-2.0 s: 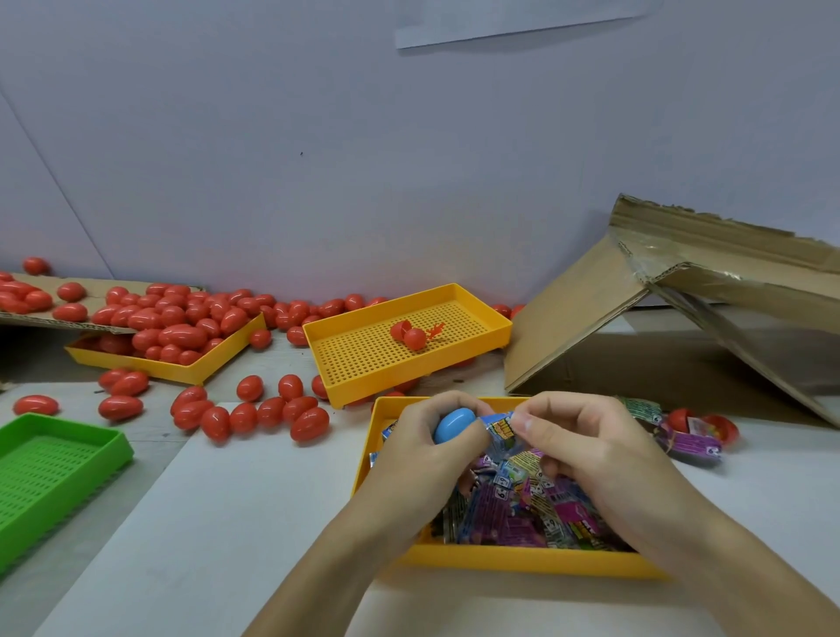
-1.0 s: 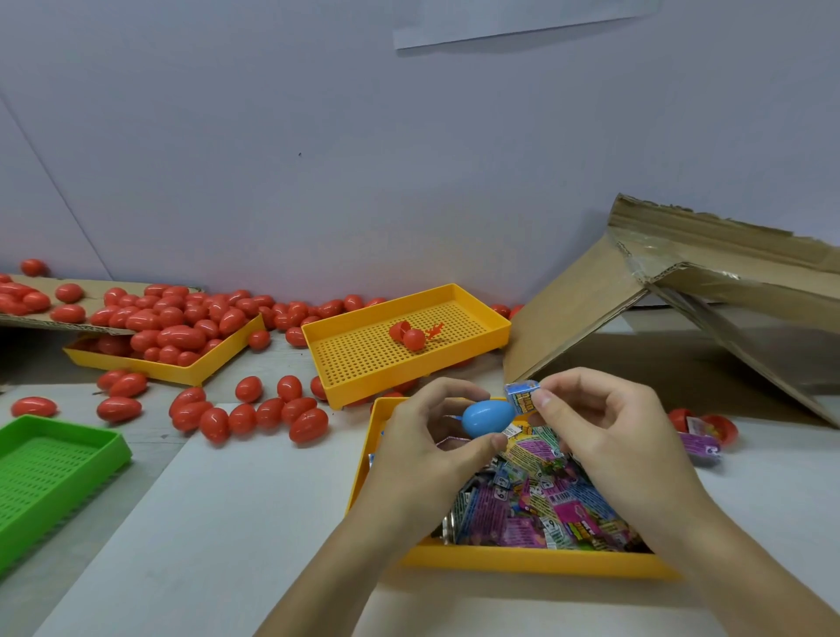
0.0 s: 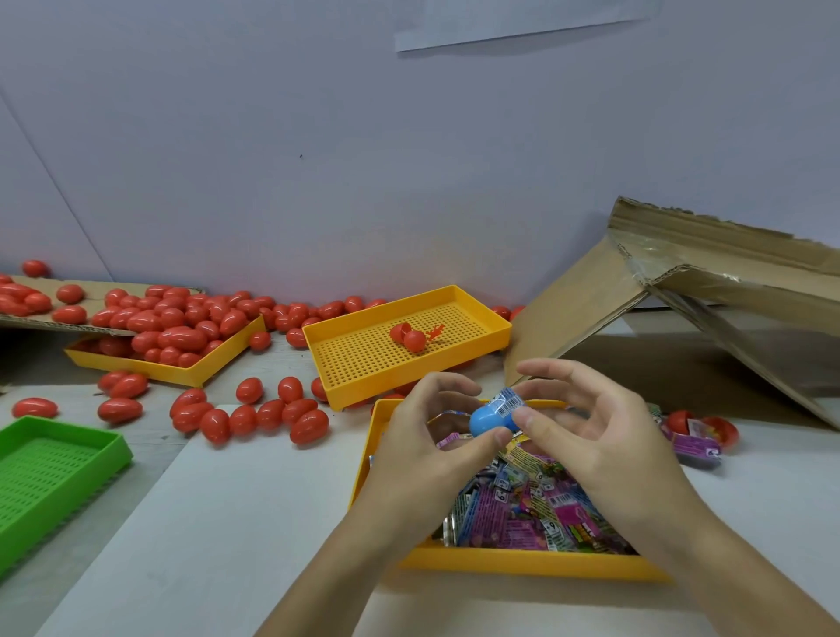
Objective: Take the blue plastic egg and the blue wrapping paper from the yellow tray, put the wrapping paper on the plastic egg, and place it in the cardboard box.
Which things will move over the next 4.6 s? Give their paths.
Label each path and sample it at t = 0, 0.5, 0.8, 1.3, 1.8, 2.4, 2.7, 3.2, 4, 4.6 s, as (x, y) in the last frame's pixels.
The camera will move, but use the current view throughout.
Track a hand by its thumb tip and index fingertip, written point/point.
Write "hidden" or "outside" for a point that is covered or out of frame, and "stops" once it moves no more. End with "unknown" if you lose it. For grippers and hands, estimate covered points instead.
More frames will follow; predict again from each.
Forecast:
blue plastic egg: (493, 418) (504, 431) (504, 432) (508, 428) (499, 419) (496, 434) (486, 433) (487, 429) (498, 431) (512, 407)
blue printed wrapper: (507, 406) (517, 404) (514, 410) (513, 408) (504, 404) (496, 415) (486, 423) (486, 422) (502, 421) (516, 396)
left hand: (516, 434)/(488, 393) (524, 447)/(498, 400) (526, 452)/(500, 401) (509, 410)/(512, 406) (481, 395)/(501, 398) (504, 409)/(532, 434) (520, 422)/(535, 458) (517, 420)/(524, 460) (487, 397)/(527, 425) (464, 395)/(489, 399)
right hand: (521, 418)/(515, 367) (527, 419)/(524, 361) (523, 425)/(515, 367) (522, 427)/(514, 370) (481, 450)/(496, 393) (492, 458)/(481, 407) (484, 470)/(476, 422) (484, 472)/(477, 404) (489, 459)/(479, 394) (505, 442)/(503, 372)

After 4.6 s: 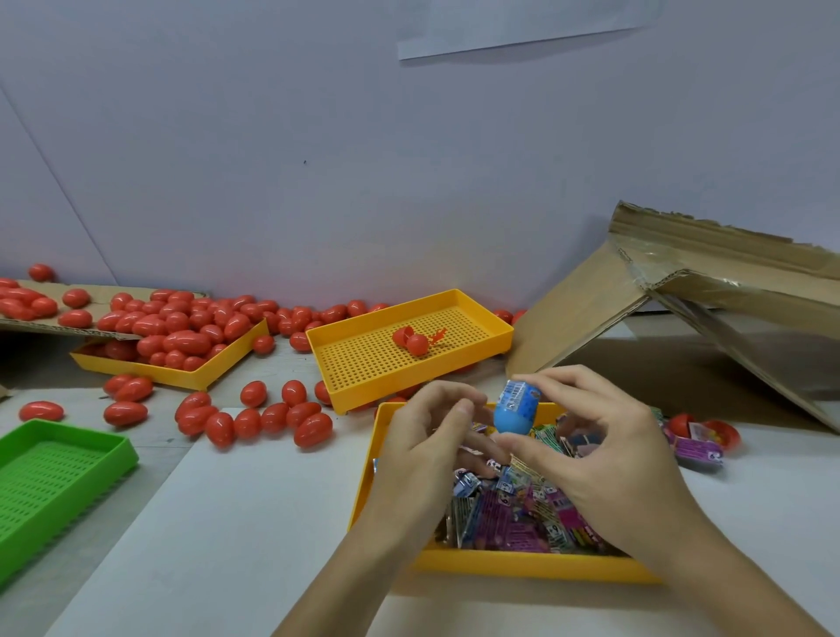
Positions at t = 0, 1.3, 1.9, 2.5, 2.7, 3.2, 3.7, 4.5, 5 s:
blue plastic egg: (514, 410) (521, 430) (523, 434) (507, 426) (512, 427) (513, 427) (521, 436) stops
blue printed wrapper: (518, 399) (531, 418) (531, 422) (576, 396) (555, 393) (540, 403) (535, 414) stops
left hand: (467, 398)/(492, 403) (538, 445)/(525, 426) (532, 448)/(526, 444) (512, 436)/(504, 435) (518, 438)/(506, 432) (521, 437)/(507, 427) (534, 448)/(521, 436) (527, 441)/(521, 420) (532, 445)/(523, 418)
right hand: (508, 445)/(506, 375) (537, 431)/(521, 396) (536, 438)/(522, 404) (570, 412)/(557, 383) (557, 415)/(548, 376) (551, 407)/(541, 395) (547, 404)/(527, 407) (552, 409)/(528, 401) (547, 410)/(522, 402)

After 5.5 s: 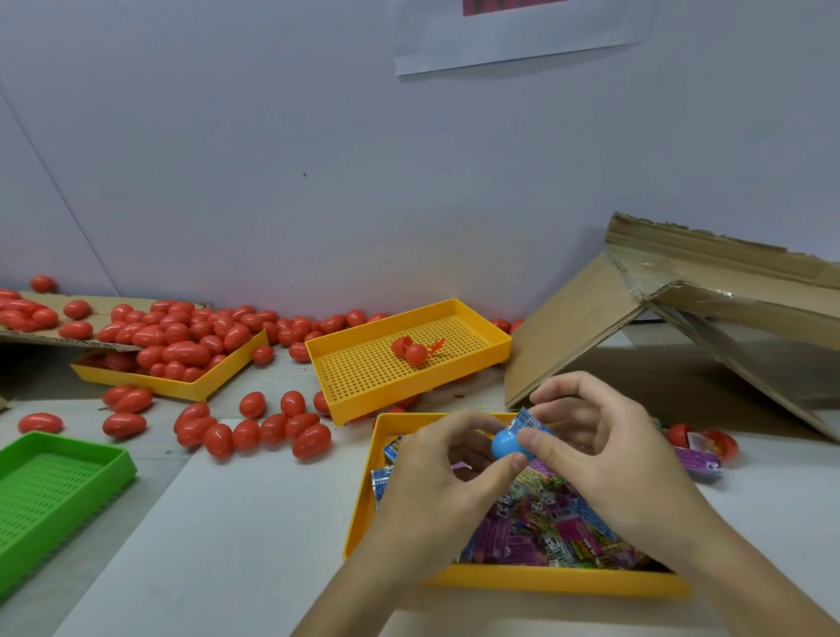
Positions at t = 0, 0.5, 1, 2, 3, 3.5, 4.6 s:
blue plastic egg: (514, 443) (518, 441) (509, 429) (502, 442) (490, 447) (499, 446) (504, 444)
blue printed wrapper: (529, 427) (525, 429) (511, 419) (500, 438) (488, 447) (492, 441) (500, 448)
left hand: (527, 454)/(519, 433) (510, 430)/(516, 424) (498, 421)/(511, 424) (517, 443)/(523, 468) (518, 446)/(520, 499) (519, 432)/(543, 461) (501, 428)/(534, 443)
right hand: (526, 439)/(526, 405) (514, 448)/(510, 412) (487, 463)/(501, 404) (504, 478)/(485, 426) (488, 479)/(476, 435) (486, 478)/(473, 424) (492, 472)/(483, 401)

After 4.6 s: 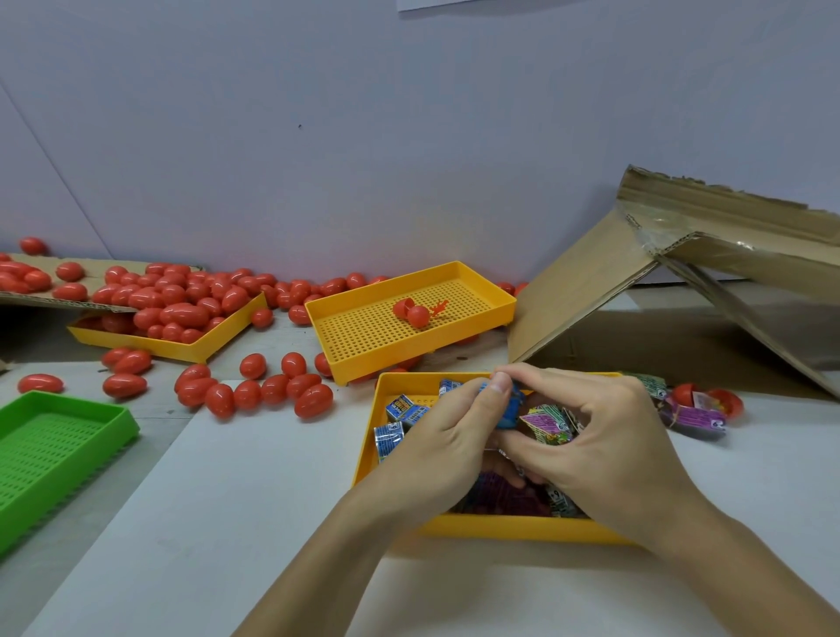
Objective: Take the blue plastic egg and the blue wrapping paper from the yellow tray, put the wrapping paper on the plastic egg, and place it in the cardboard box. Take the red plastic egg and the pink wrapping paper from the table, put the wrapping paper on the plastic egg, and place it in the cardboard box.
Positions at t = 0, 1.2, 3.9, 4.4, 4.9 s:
blue plastic egg: (507, 405) (511, 398) outside stops
yellow perforated tray with red egg halves: (411, 320) (411, 320) hidden hidden (113, 315)
yellow tray of colorful wrappers: (517, 461) (517, 461) hidden hidden (540, 460)
cluster of red plastic eggs: (260, 386) (260, 386) (260, 386) (260, 386) (225, 375)

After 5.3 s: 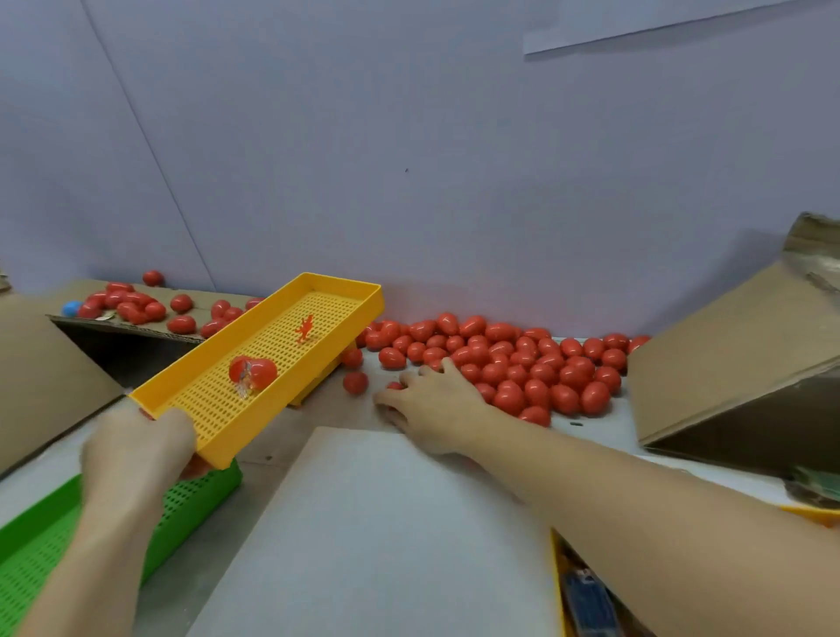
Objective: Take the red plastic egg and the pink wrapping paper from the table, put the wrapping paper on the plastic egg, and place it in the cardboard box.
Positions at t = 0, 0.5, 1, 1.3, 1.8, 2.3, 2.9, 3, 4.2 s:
yellow perforated tray with red egg halves: (260, 365) (287, 408) (317, 453) (352, 408) (388, 449) (362, 436) (370, 437) stops
red plastic egg: hidden (554, 486) (554, 486) (554, 486) (554, 486) (554, 486) hidden hidden (620, 482)
pink printed wrapper: (763, 611) (763, 611) (763, 611) (763, 611) (763, 611) (763, 611) (763, 611) (763, 611) outside
cluster of red plastic eggs: (433, 386) (564, 383) (568, 411) stops
right hand: (385, 404)/(380, 395) (483, 382)/(484, 357) (447, 367)/(448, 353) (487, 336)/(478, 333) (511, 343)/(499, 334) (523, 367)/(507, 353) (705, 481)/(675, 486) (733, 511)/(699, 508) (664, 635)/(660, 562)

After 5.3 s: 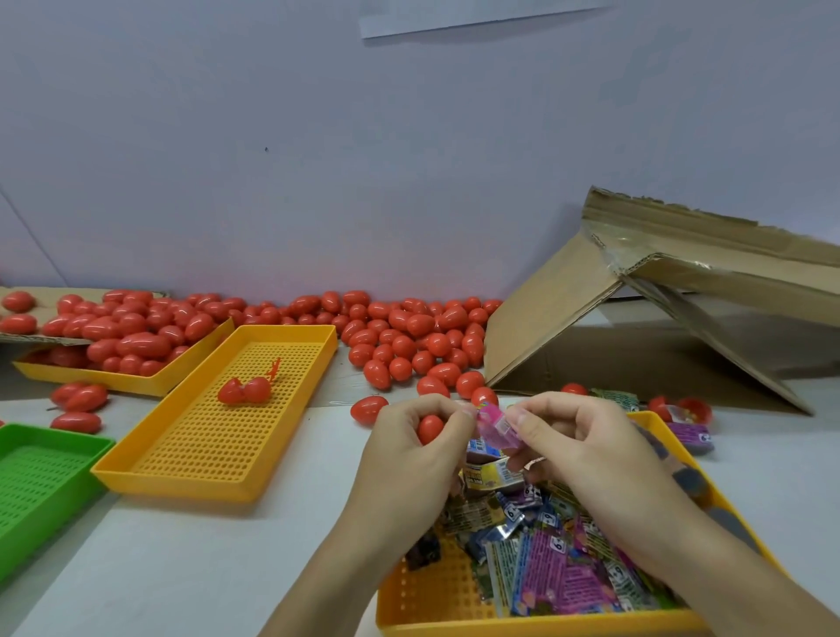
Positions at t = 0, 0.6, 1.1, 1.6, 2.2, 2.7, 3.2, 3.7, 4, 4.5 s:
red plastic egg: (430, 429) (445, 447) (425, 432) (433, 439) (418, 429) (423, 432) (426, 432) (451, 420) (479, 419) (486, 421)
pink printed wrapper: (496, 427) (519, 438) (476, 396) (500, 410) (488, 413) (501, 413) (496, 418) (518, 399) stops
left hand: (483, 404)/(492, 447) (514, 428)/(510, 440) (486, 398)/(481, 422) (511, 420)/(494, 443) (475, 401)/(491, 410) (485, 401)/(498, 415) (483, 399)/(496, 415) (476, 423)/(478, 403) (510, 432)/(501, 399) (497, 415)/(506, 404)
right hand: (504, 408)/(491, 412) (503, 402)/(486, 428) (514, 400)/(493, 427) (504, 411)/(484, 419) (515, 422)/(494, 407) (517, 420)/(501, 425) (517, 419)/(499, 420) (526, 395)/(518, 398) stops

